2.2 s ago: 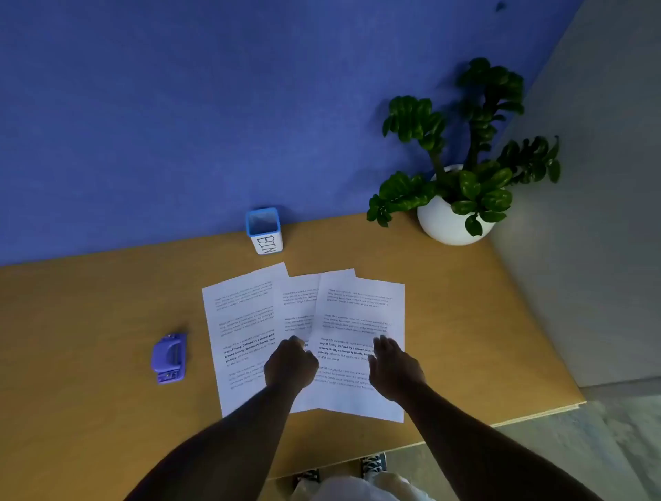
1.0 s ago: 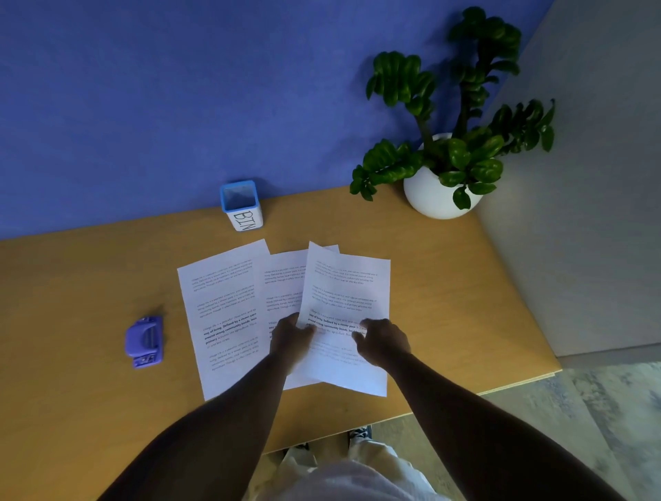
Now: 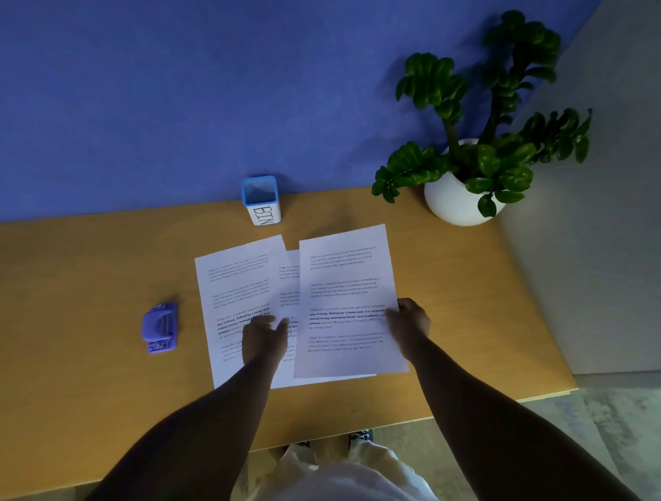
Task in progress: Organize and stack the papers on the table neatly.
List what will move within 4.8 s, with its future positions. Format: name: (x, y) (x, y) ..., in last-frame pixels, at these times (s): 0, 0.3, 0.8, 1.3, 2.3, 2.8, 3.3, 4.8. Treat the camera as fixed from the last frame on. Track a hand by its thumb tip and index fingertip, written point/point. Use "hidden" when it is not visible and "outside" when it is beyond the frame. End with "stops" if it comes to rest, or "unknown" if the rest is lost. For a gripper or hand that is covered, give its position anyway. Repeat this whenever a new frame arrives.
printed paper sheet: (347, 303) (353, 305) (351, 304) (333, 298) (334, 332) (336, 326) (327, 309) (303, 287)
printed paper sheet: (290, 312) (293, 311) (287, 309) (269, 298) (275, 370) (275, 372) (253, 368) hidden
left hand: (288, 318)/(275, 319) (304, 330)/(267, 317) (300, 323)/(276, 316) (283, 310)/(288, 307) (252, 322)/(229, 322) (253, 326)/(202, 337) (226, 323)/(229, 320) (283, 292)/(282, 287)
right hand: (393, 313)/(387, 307) (397, 312)/(391, 307) (396, 311)/(392, 307) (376, 305)/(376, 302) (368, 326)/(373, 324) (383, 329)/(372, 322) (368, 314)/(364, 306) (339, 293)/(337, 280)

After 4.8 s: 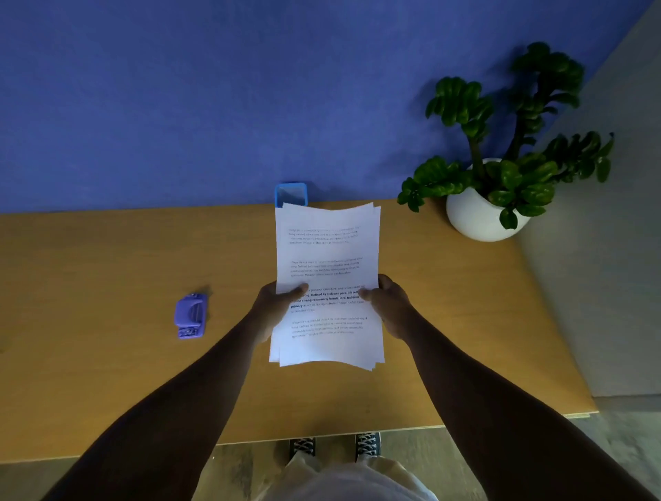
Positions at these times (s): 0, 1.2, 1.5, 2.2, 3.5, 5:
printed paper sheet: (327, 285) (324, 268) (323, 266) (333, 234) (326, 257) (331, 256)
left hand: (309, 288)/(308, 284) (302, 281)/(296, 270) (296, 274)/(294, 267) (272, 270)/(267, 265) (278, 281)/(271, 271) (261, 267)/(251, 262)
right hand: (361, 293)/(360, 282) (365, 282)/(366, 267) (364, 274)/(363, 271) (365, 259)/(366, 255) (381, 290)/(385, 277) (387, 275)/(388, 266)

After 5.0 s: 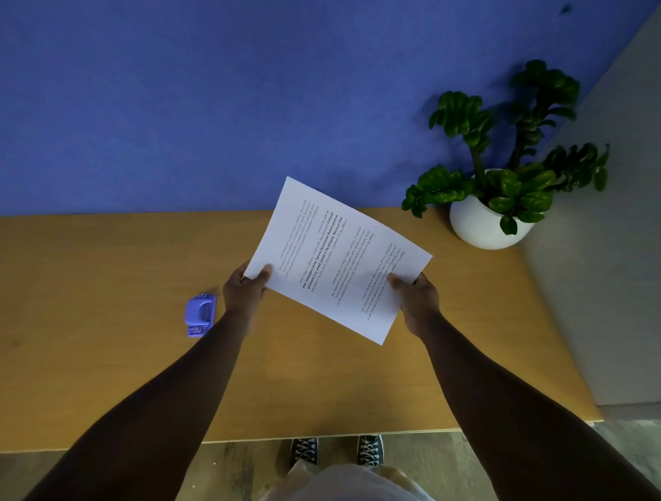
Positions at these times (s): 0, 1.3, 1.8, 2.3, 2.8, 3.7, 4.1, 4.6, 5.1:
printed paper sheet: (337, 258) (342, 260) (336, 278) (335, 278) (353, 250) (343, 256) (338, 266) (343, 267) (341, 287)
left hand: (269, 267)/(260, 263) (311, 260)/(311, 251) (311, 279)/(308, 270) (306, 288)/(301, 280) (290, 277)/(284, 275) (287, 273)/(284, 266) (284, 277)/(280, 268) (290, 279)/(287, 270) (291, 293)/(287, 290)
right hand: (390, 278)/(392, 269) (367, 282)/(369, 272) (372, 288)/(373, 279) (371, 284)/(371, 279) (380, 272)/(383, 262) (383, 277)/(395, 265) (393, 284)/(401, 275) (391, 292)/(396, 282) (395, 300)/(401, 288)

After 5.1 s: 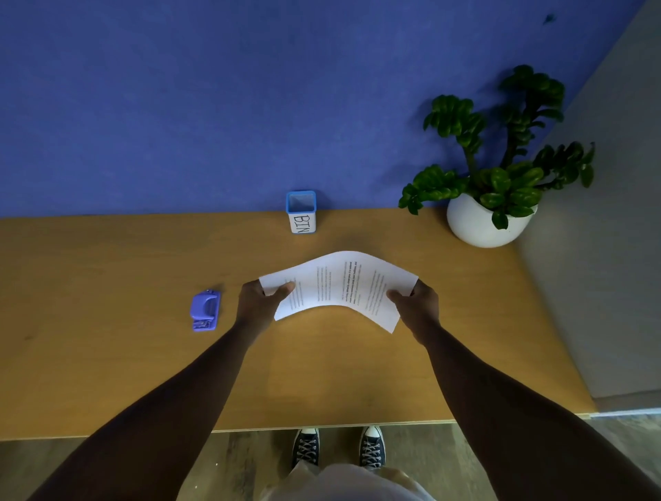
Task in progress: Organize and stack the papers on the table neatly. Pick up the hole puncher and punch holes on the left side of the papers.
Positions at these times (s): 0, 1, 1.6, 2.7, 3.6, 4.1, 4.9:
printed paper sheet: (340, 281) (339, 272) (338, 245) (326, 252) (356, 287) (350, 299) (338, 302)
purple hole puncher: (206, 310) (206, 310) (206, 310) (206, 310) (206, 310) (204, 294) (206, 309)
left hand: (292, 286)/(288, 283) (274, 264)/(270, 257) (275, 256)/(271, 254) (302, 249)/(303, 243) (307, 272)/(308, 269) (211, 291)/(203, 292) (196, 300)/(193, 316)
right hand: (392, 294)/(398, 282) (400, 271)/(403, 263) (398, 267)/(400, 256) (384, 280)/(386, 270) (388, 282)/(387, 277) (384, 294)/(380, 290) (372, 298)/(368, 298)

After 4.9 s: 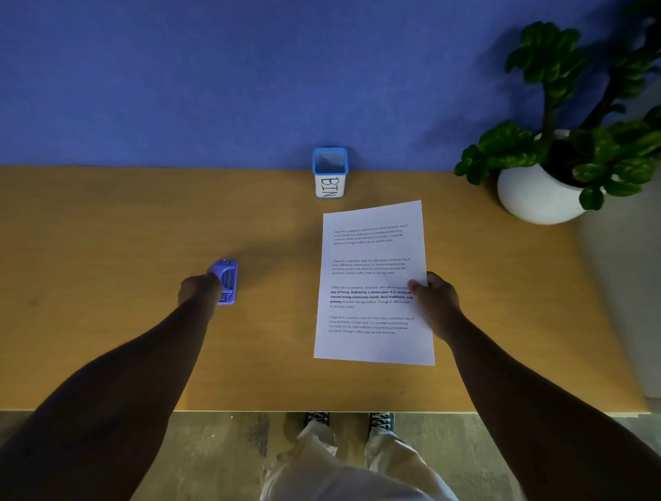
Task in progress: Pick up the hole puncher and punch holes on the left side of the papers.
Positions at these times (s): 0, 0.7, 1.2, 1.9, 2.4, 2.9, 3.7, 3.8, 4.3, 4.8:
printed paper sheet: (373, 282) (374, 280) (381, 275) (381, 284) (380, 291) (377, 297) stops
purple hole puncher: (224, 282) (266, 271) (317, 272) (331, 276) (335, 283) (335, 288) (337, 287) stops
left hand: (212, 272)/(209, 287) (256, 255)/(255, 278) (306, 258)/(305, 276) (321, 264)/(320, 281) (325, 274)/(324, 285) (323, 276)/(320, 295) (322, 278)/(321, 288) (322, 277)/(321, 288) (331, 276)/(325, 290) (336, 280)/(321, 278)
right hand: (414, 281)/(408, 280) (416, 279)/(410, 275) (423, 278)/(418, 272) (421, 284)/(414, 280) (420, 291)/(414, 286) (415, 292)/(412, 288) (431, 296)/(420, 298) (429, 296)/(418, 295) (397, 293)/(408, 278) (390, 300)/(400, 279)

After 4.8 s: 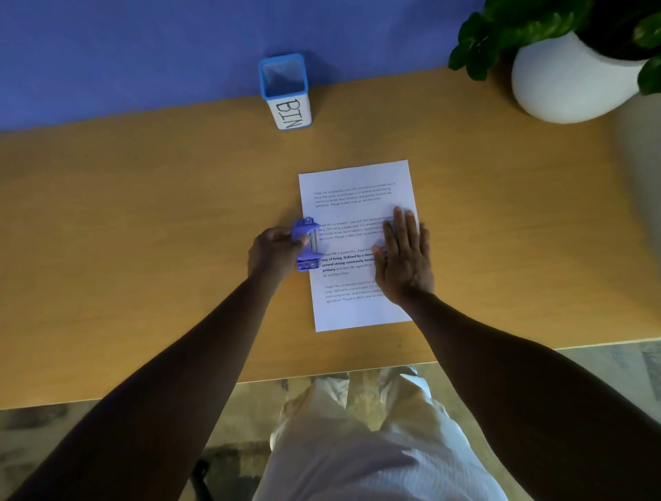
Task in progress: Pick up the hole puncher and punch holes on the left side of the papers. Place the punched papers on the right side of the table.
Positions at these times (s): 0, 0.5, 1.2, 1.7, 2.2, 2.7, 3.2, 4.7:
printed paper sheet: (362, 245) (362, 245) (362, 245) (362, 245) (368, 245) (383, 243) (386, 221) (380, 200)
purple hole puncher: (307, 245) (307, 244) (311, 254) (321, 268) stops
left hand: (311, 235)/(296, 232) (307, 236)/(287, 233) (305, 234)/(288, 232) (328, 266)/(298, 283) (329, 280)/(312, 288) (357, 275)/(342, 272) (347, 258)/(349, 242) (349, 214)/(345, 212)
right hand: (380, 247)/(391, 219) (379, 247)/(391, 221) (377, 247)/(389, 220) (387, 246)/(404, 217) (394, 255)/(409, 227) (412, 253)/(430, 227) (435, 227)/(450, 221) (442, 213)/(442, 203)

